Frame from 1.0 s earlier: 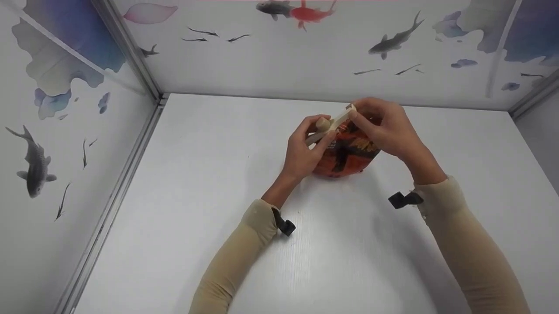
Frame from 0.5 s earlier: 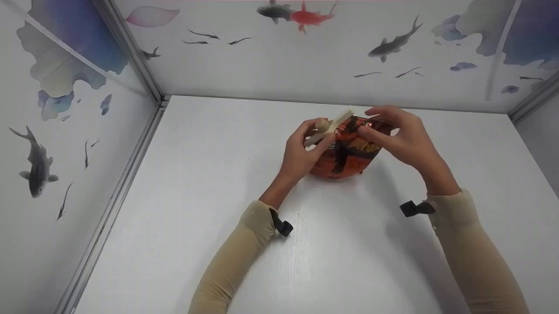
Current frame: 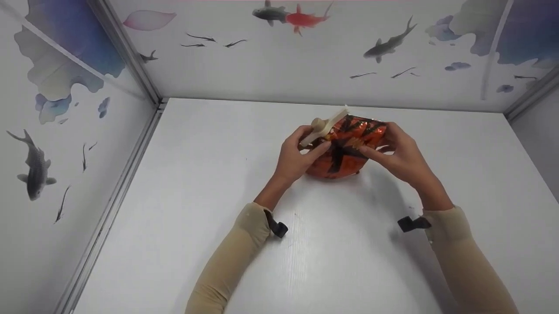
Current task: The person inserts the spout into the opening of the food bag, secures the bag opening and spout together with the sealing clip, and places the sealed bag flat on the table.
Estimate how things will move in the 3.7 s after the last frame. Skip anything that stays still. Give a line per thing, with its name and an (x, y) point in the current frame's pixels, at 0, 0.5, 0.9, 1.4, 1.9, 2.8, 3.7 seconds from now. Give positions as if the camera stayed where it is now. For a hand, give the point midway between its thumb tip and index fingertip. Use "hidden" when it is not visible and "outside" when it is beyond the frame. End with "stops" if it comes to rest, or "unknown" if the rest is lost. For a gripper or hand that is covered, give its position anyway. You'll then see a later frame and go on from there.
orange snack bag: (345, 148) (344, 147) (345, 148) (345, 147) (342, 152) (339, 160) (335, 165)
cream sealing clip with spout: (323, 127) (323, 126) (323, 127) (321, 124) (319, 125) (315, 133) (311, 137)
left hand: (329, 138) (326, 145) (325, 145) (325, 143) (325, 144) (322, 148) (313, 148)
right hand: (368, 140) (361, 154) (360, 158) (361, 157) (362, 159) stops

